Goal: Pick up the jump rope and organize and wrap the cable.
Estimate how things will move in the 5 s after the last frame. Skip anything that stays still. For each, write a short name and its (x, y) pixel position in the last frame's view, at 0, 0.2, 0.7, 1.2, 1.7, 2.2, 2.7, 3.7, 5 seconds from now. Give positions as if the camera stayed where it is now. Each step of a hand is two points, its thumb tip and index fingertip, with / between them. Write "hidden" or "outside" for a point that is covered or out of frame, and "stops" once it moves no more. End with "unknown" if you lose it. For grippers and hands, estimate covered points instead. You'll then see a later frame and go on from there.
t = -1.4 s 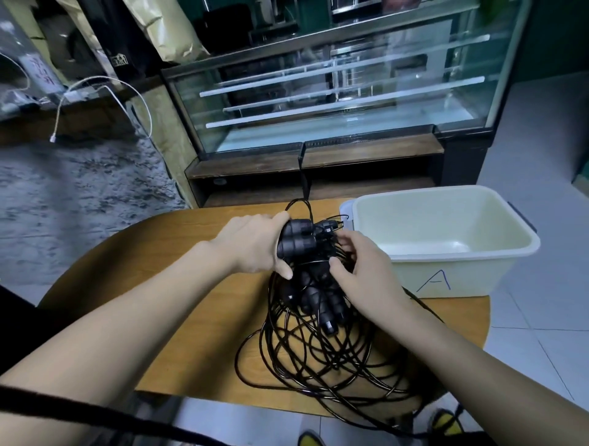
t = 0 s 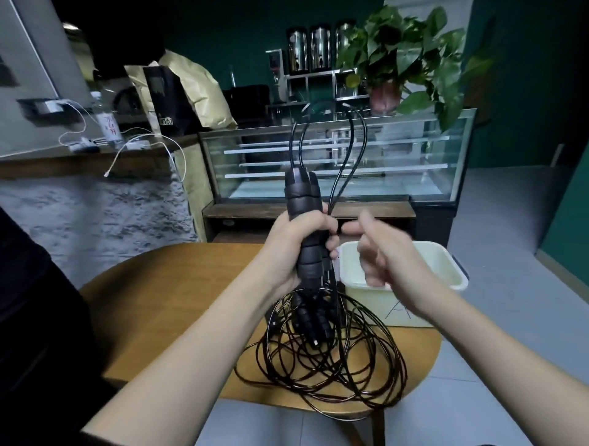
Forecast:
black jump rope with foam handles: (308, 230) (304, 206) (300, 265) (328, 262) (334, 241) (292, 182) (298, 248) (357, 320) (378, 312)
left hand: (340, 226)/(328, 212) (339, 203)/(328, 188) (335, 271)/(326, 253) (373, 268)/(355, 236) (379, 243)/(366, 220) (338, 177)/(336, 153) (335, 253)/(328, 232) (418, 345)/(407, 290) (396, 345)/(388, 305)
right hand: (358, 214)/(342, 230) (320, 335)/(325, 330) (355, 241)/(369, 248) (336, 220)/(342, 218) (343, 203)/(339, 196) (342, 299)/(366, 313) (365, 208)/(354, 212) (383, 341)/(385, 326) (403, 282)/(388, 263)

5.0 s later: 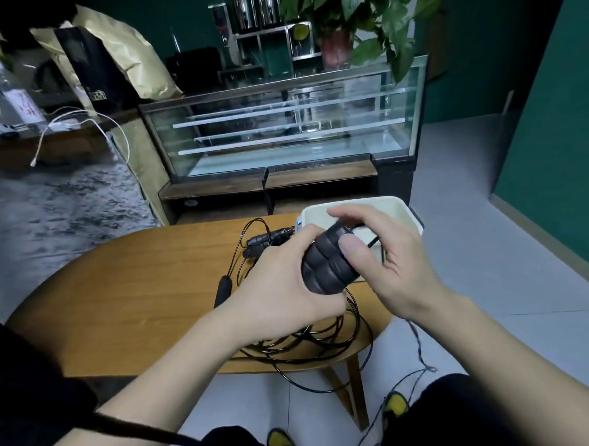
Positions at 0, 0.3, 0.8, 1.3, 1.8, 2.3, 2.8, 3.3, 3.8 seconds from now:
black jump rope with foam handles: (322, 269) (321, 265) (318, 247) (311, 228) (301, 248) (305, 253) (308, 224) (314, 239) (314, 251)
left hand: (343, 298)/(333, 260) (336, 286)/(331, 237) (317, 274)/(322, 239) (305, 237)/(308, 192) (284, 263)/(305, 216) (295, 261)/(323, 189) (287, 246)/(319, 172) (293, 256)/(323, 188) (296, 270)/(324, 204)
right hand: (342, 234)/(329, 217) (321, 237)/(323, 231) (382, 196)/(356, 196) (328, 242)/(325, 250) (320, 246)/(322, 237) (332, 210)/(323, 209) (323, 252)/(320, 265) (328, 268)/(324, 287) (329, 275)/(325, 289)

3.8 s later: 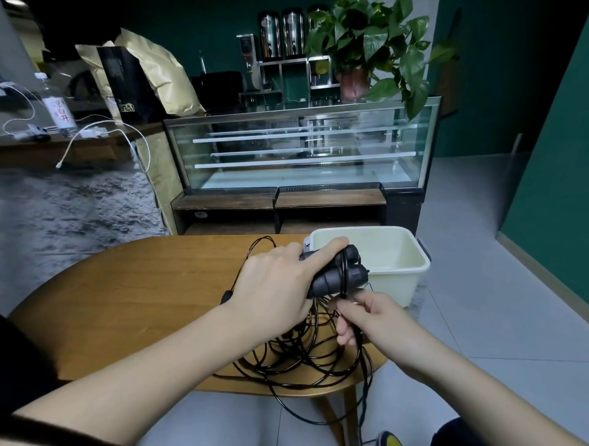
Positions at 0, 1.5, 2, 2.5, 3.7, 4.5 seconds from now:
black jump rope with foam handles: (325, 276) (322, 316) (320, 295) (318, 293) (320, 315) (329, 299)
left hand: (305, 293)/(338, 231) (331, 342)/(334, 288) (335, 318)/(330, 264) (331, 317)/(327, 262) (337, 335)/(336, 277) (320, 314)/(333, 276)
right hand: (338, 301)/(333, 315) (328, 324)/(347, 350) (330, 307)/(344, 333) (325, 304)/(341, 331) (330, 333)/(341, 361) (336, 301)/(343, 288)

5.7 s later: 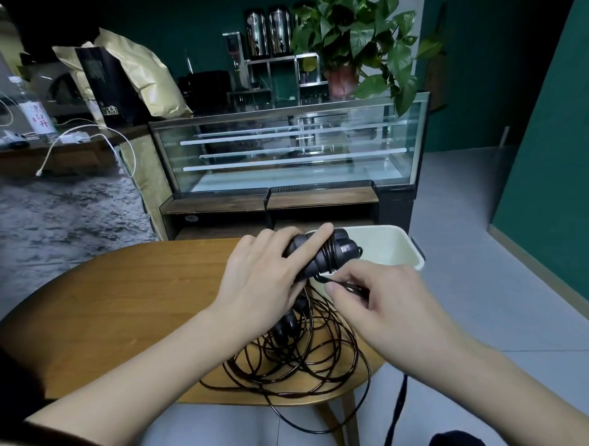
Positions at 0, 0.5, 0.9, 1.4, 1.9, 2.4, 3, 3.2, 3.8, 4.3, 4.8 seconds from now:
black jump rope with foam handles: (311, 257) (326, 291) (338, 295) (314, 247) (334, 290) (346, 266) (323, 260) (343, 290) (347, 264) (317, 228) (337, 282)
left hand: (298, 277)/(319, 219) (297, 310)/(323, 263) (314, 296)/(335, 266) (289, 275)/(312, 223) (298, 304)/(329, 262) (313, 277)/(327, 238) (297, 280)/(315, 244) (302, 305)/(324, 276) (323, 284)/(321, 228) (311, 254)/(300, 222) (322, 290)/(330, 253)
right hand: (327, 283)/(331, 298) (337, 268)/(339, 263) (348, 268)/(343, 271) (320, 295)/(323, 318) (333, 260)/(336, 260) (347, 271)/(352, 282) (329, 260)/(337, 264) (329, 264)/(334, 257) (357, 276)/(361, 287) (337, 282)/(338, 297) (334, 250)/(332, 250)

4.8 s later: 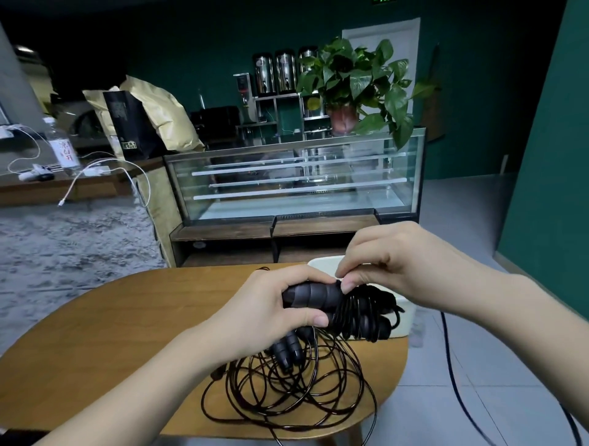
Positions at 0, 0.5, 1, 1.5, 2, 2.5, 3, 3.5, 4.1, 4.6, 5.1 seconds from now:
black jump rope with foam handles: (341, 309) (347, 269) (327, 255) (339, 320) (354, 291) (332, 272) (354, 270) (345, 284) (316, 264) (317, 260) (315, 258)
left hand: (327, 317)/(334, 282) (321, 269)/(321, 256) (304, 249)/(297, 255) (328, 306)/(320, 289) (327, 277)/(322, 281) (314, 272)/(297, 257) (344, 316)/(340, 273) (384, 354)/(338, 261) (310, 269)/(315, 262) (320, 282)/(313, 270) (330, 274)/(309, 270)
right hand: (337, 280)/(335, 280) (358, 278)/(354, 277) (329, 299)/(325, 310) (342, 293)/(332, 288) (351, 325)/(355, 338) (323, 321)/(338, 340) (324, 268)/(318, 293) (319, 278)/(322, 322) (313, 307)/(325, 276) (308, 266)/(333, 257) (323, 247)/(345, 262)

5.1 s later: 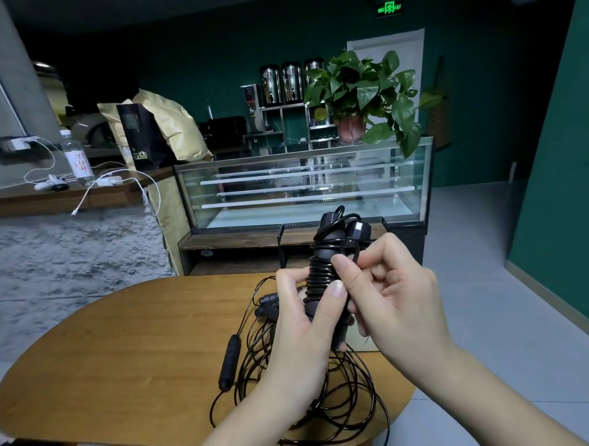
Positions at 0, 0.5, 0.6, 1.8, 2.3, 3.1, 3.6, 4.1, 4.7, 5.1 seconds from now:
black jump rope with foam handles: (329, 271) (327, 274) (328, 274) (328, 282) (324, 282) (322, 291) (322, 283) (315, 286) (315, 289) (325, 293)
left hand: (345, 287)/(324, 282) (347, 292)/(316, 283) (349, 295)/(317, 283) (349, 298)/(320, 287) (344, 299)/(318, 287) (342, 306)/(316, 295) (331, 289)/(316, 284) (322, 282)/(309, 285) (326, 289)/(303, 291) (336, 291)/(312, 296)
right hand: (339, 260)/(361, 275) (349, 247)/(354, 239) (344, 251)/(348, 239) (342, 268)/(350, 265) (342, 261)/(352, 256) (341, 272)/(355, 270) (344, 263)/(350, 258) (333, 279)/(332, 271) (337, 261)/(327, 267) (339, 268)/(345, 275)

